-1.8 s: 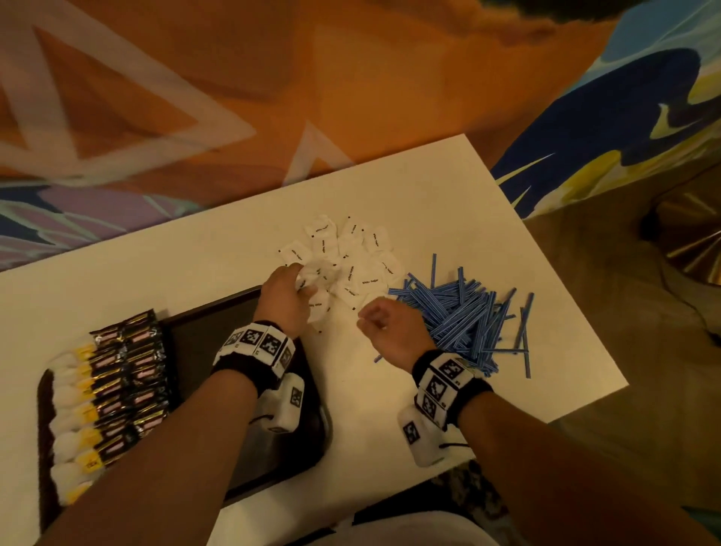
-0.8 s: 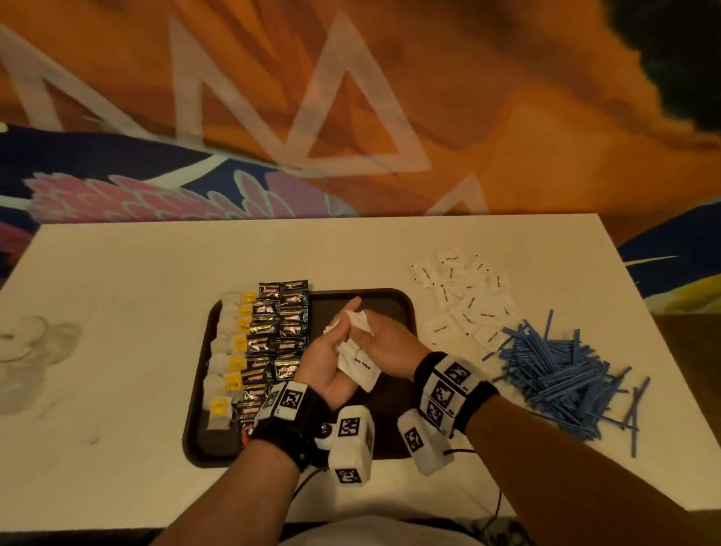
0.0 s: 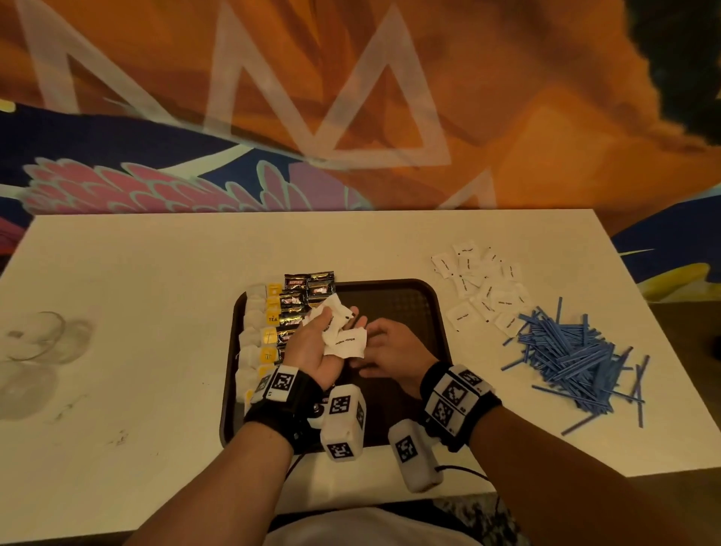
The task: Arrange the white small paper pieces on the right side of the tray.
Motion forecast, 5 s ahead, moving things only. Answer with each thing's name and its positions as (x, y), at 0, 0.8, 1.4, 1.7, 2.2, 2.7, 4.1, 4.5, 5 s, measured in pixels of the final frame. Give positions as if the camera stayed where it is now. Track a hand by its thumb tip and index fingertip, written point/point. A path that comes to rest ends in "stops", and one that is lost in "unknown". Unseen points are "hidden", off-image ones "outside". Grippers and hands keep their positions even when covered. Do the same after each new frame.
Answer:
bunch of white sugar packets: (329, 319) (349, 319) (333, 317) (273, 351) (258, 370) (309, 341) (333, 322) (294, 348) (292, 353)
white sugar packet: (347, 343) (414, 321) (379, 297) (360, 290) (349, 287) stops
white sugar packet: hidden hidden hidden hidden hidden hidden (379, 309) (373, 291) (373, 291)
left hand: (331, 311)/(336, 303) (364, 319)/(376, 318) (346, 305)/(351, 315) (294, 335)/(298, 348) (272, 355)/(277, 357) (316, 330)/(320, 323) (350, 310)/(353, 315) (311, 341)/(315, 344) (310, 345)/(314, 346)
right hand: (351, 355)/(355, 337) (404, 320)/(405, 298) (384, 302)/(385, 301) (365, 292)/(368, 292) (354, 288)/(359, 290) (364, 300)/(366, 299) (391, 308)/(393, 307) (379, 290)/(382, 290) (379, 291)/(384, 289)

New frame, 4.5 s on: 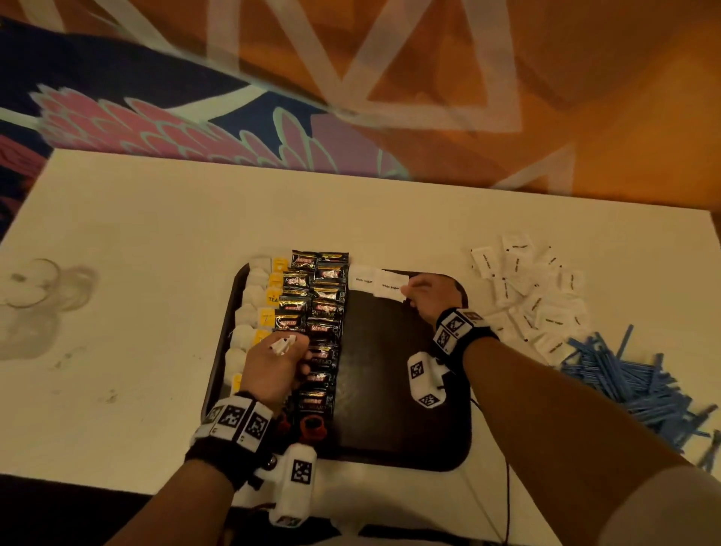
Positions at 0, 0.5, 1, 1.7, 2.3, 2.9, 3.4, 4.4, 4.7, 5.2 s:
bunch of white sugar packets: (284, 344) (282, 348) (307, 364) (335, 346) (320, 350) (246, 359) (247, 362) (324, 339) (333, 333) (326, 342)
white sugar packet: hidden hidden hidden (371, 354) (364, 337) (366, 293) stops
left hand: (304, 338)/(308, 342) (304, 342)/(307, 343) (318, 351)/(325, 343) (365, 334)/(363, 346) (327, 316)/(340, 335) (248, 332)/(263, 350) (255, 333)/(270, 347) (350, 325)/(351, 322) (362, 326)/(359, 323) (359, 338)/(354, 332)
right hand: (398, 285)/(401, 286) (398, 284)/(405, 284) (404, 301)/(408, 300) (383, 343)/(386, 345) (376, 340)/(380, 337) (374, 295)/(378, 298) (378, 298)/(379, 299) (373, 343)/(376, 337) (374, 359)/(382, 348) (391, 337)/(397, 332)

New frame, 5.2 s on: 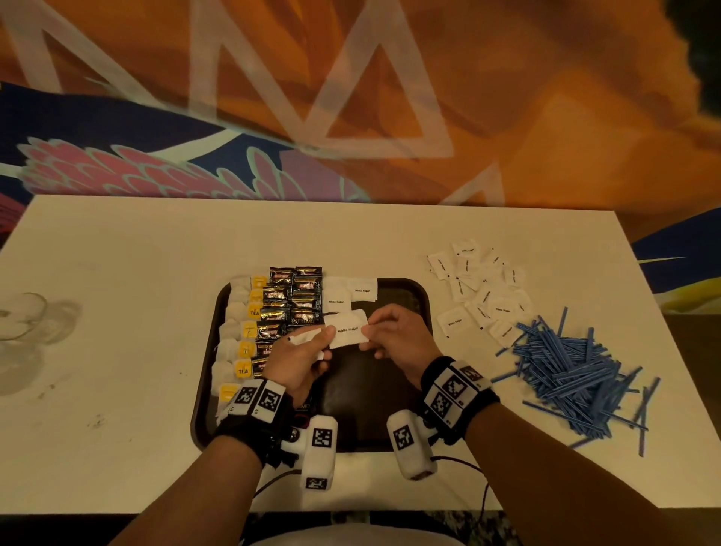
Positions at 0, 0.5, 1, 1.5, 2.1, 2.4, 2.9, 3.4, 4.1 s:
bunch of white sugar packets: (305, 338) (293, 340) (257, 351) (261, 354) hidden hidden hidden hidden hidden
white sugar packet: (347, 328) (365, 315) (361, 302) stops
white sugar packet: hidden hidden hidden hidden (307, 353) (342, 343) (355, 346) (357, 334) (343, 312)
left hand: (334, 330)/(330, 328) (312, 333)/(316, 332) (280, 344)/(284, 344) (282, 346)/(288, 349) (308, 334)/(316, 332) (342, 329)/(342, 324) (348, 350)/(345, 341) (341, 330)/(343, 328) (272, 340)/(275, 341)
right hand: (361, 327)/(367, 322) (372, 314)/(377, 314) (370, 301)/(375, 305) (371, 298)/(377, 304) (344, 319)/(352, 321) (349, 336)/(349, 330) (368, 333)/(368, 328) (358, 340)/(359, 334) (350, 308)/(355, 310)

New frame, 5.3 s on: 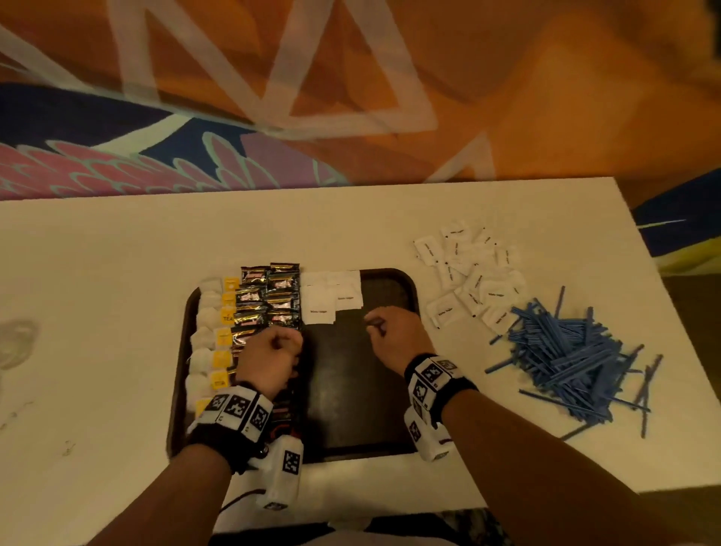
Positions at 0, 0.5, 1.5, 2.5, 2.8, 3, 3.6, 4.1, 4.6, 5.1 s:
bunch of white sugar packets: hidden (471, 288) (487, 266) (384, 318) (337, 328) (313, 345) (269, 345) (282, 329) (236, 354) (242, 363)
white sugar packet: hidden hidden hidden hidden hidden hidden (310, 345) (333, 336) (348, 312) (347, 311)
left hand: (294, 336)/(303, 337) (445, 319)/(490, 290) (494, 292)/(488, 280) (397, 299)/(395, 301) (343, 324)/(350, 310) (323, 332)/(331, 322) (289, 351)/(295, 344) (304, 323)/(305, 337) (257, 346)/(263, 352) (255, 349)/(270, 355)
right hand: (369, 325)/(364, 318) (495, 365)/(492, 360) (518, 351)/(514, 351) (387, 328)/(389, 303) (350, 349)/(358, 328) (335, 351)/(339, 338) (311, 340)/(320, 335) (347, 336)/(350, 334) (358, 310)/(361, 309) (361, 306)/(370, 313)

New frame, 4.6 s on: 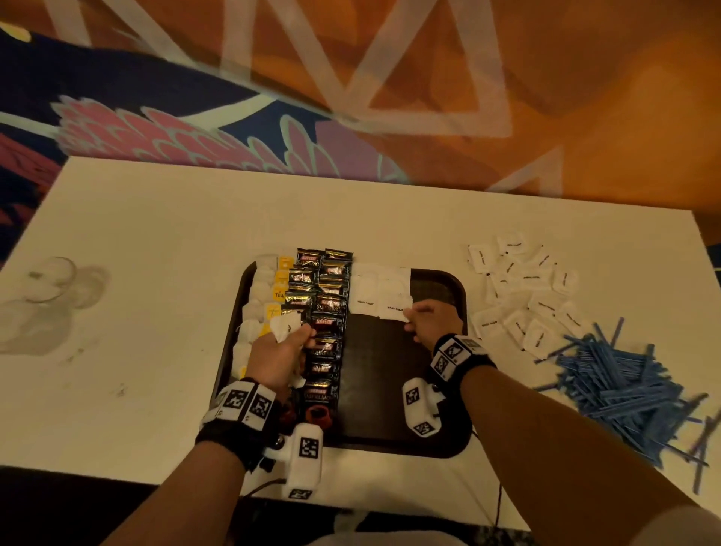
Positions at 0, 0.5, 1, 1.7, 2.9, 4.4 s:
bunch of white sugar packets: (287, 329) (290, 339) (349, 341) (316, 325) (304, 339) (301, 336)
left hand: (308, 325)/(312, 332) (304, 328)/(316, 337) (369, 328)/(371, 332) (335, 309)/(339, 315) (310, 328)/(318, 319) (322, 330)/(326, 333)
right hand: (404, 307)/(407, 307) (407, 304)/(415, 312) (370, 316)/(372, 314) (387, 326)/(392, 324) (360, 316)/(370, 326) (400, 327)/(404, 329)

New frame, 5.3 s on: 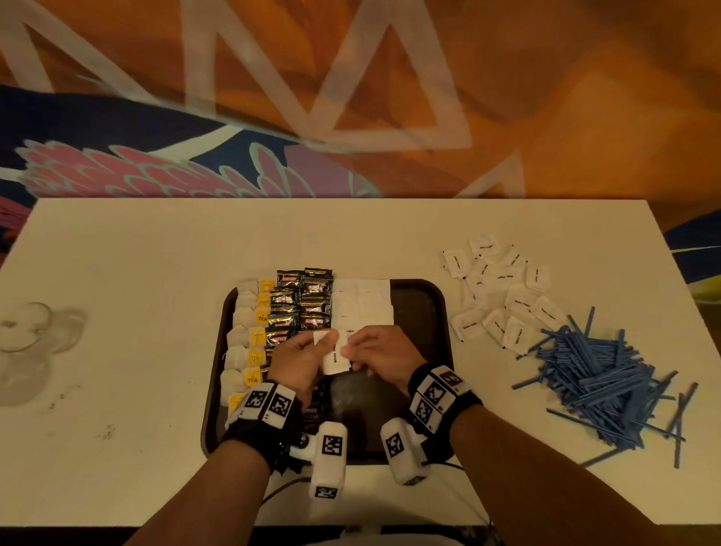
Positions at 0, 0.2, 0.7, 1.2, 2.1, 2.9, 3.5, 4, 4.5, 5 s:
white sugar packet: (332, 351) (351, 337) (353, 356) (349, 345) (342, 343) (349, 342) (349, 342) (349, 342) (349, 342) hidden
bunch of white sugar packets: hidden hidden hidden (497, 326) (497, 326) (498, 321) (495, 329) (514, 339) (450, 336) (373, 363)
white sugar packet: hidden hidden hidden hidden hidden hidden hidden hidden (473, 334) (407, 335)
left hand: (339, 332)/(338, 333) (342, 343)/(341, 337) (341, 345)/(343, 341) (268, 365)/(269, 362) (246, 359)/(248, 358) (518, 321)/(468, 294) (493, 337)/(478, 309) (509, 339)/(499, 337) (453, 318)/(459, 317) (391, 351)/(391, 339)
right hand: (338, 350)/(343, 346) (356, 337)/(362, 334) (361, 356)/(367, 352) (356, 344)/(363, 342) (352, 347)/(348, 341) (537, 389)/(536, 394) (536, 369)/(535, 372) (535, 344)/(539, 340) (473, 327)/(481, 329) (416, 334)/(413, 331)

